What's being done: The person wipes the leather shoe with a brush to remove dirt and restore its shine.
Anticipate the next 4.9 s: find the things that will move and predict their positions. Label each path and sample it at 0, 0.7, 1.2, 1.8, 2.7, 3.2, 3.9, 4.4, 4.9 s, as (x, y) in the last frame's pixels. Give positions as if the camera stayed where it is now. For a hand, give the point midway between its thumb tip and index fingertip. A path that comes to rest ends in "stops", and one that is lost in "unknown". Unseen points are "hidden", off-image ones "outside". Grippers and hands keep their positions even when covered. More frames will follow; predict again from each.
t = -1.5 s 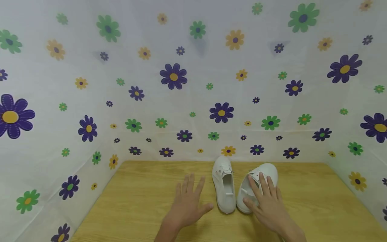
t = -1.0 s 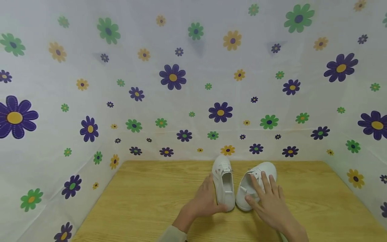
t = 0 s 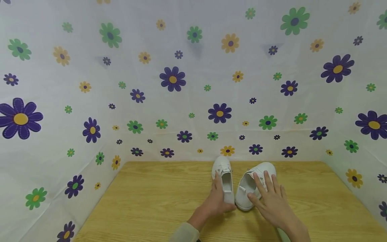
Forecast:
white leather shoe: (223, 182) (223, 181) (223, 180) (221, 181) (220, 183) (218, 185) (216, 186) (211, 190) (204, 193)
left hand: (218, 184) (218, 189) (216, 189) (210, 192) (205, 198) (201, 199) (192, 199) (183, 201) (173, 203)

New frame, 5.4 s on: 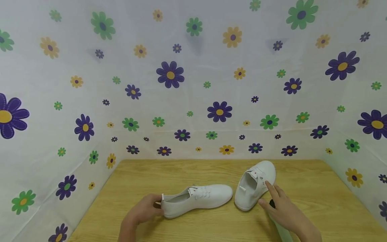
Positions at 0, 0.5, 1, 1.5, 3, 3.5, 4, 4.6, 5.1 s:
white leather shoe: (198, 199) (196, 203) (198, 210) (206, 215) (216, 218) (218, 215) (218, 214) (218, 205) (219, 204)
white leather shoe: (255, 184) (255, 184) (255, 184) (255, 184) (255, 184) (257, 180) (257, 181) (259, 174) (259, 174)
left hand: (163, 202) (160, 202) (162, 206) (168, 211) (181, 217) (182, 215) (183, 213) (185, 207) (186, 205)
right hand: (251, 186) (251, 186) (253, 185) (254, 186) (260, 188) (260, 189) (262, 193) (262, 195) (263, 203)

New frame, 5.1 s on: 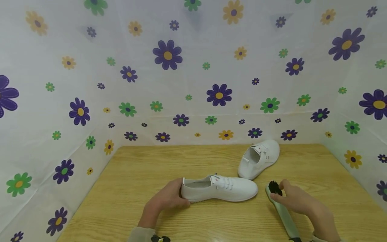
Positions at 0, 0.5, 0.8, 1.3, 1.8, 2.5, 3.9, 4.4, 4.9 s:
white leather shoe: (218, 189) (218, 190) (218, 191) (218, 189) (219, 187) (220, 185) (220, 182) stops
pale green shoe brush: (281, 208) (281, 208) (281, 208) (281, 208) (282, 209) (282, 209) (284, 193) (285, 170) (285, 167)
right hand: (263, 187) (264, 188) (264, 189) (266, 195) (268, 198) (268, 203) (268, 188) (268, 164) (268, 155)

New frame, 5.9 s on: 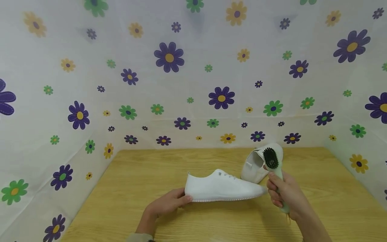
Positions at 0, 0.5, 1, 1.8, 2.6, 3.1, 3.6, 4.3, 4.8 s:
pale green shoe brush: (277, 177) (255, 182) (209, 186) (204, 192) (196, 194) (199, 190) (200, 190) (209, 189) (205, 188)
right hand: (255, 168) (240, 167) (198, 178) (194, 187) (188, 190) (192, 188) (194, 188) stops

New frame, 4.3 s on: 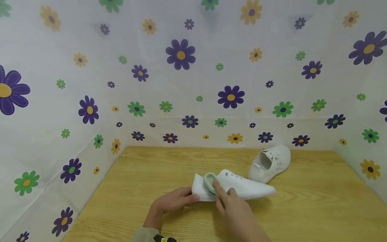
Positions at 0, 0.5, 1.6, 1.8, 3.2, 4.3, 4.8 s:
pale green shoe brush: (216, 188) (213, 187) (213, 192) (213, 190) (221, 190) (227, 188) (222, 193)
right hand: (205, 185) (204, 185) (204, 189) (204, 187) (210, 186) (215, 187) (214, 190)

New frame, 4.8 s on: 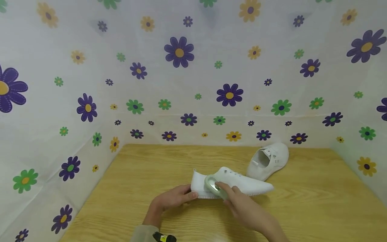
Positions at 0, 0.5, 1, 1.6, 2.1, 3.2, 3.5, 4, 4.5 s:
pale green shoe brush: (220, 190) (224, 189) (223, 183) (227, 184) (223, 185) (225, 183) (225, 182) (227, 184) (227, 188)
right hand: (213, 187) (216, 187) (217, 183) (218, 184) (219, 184) stops

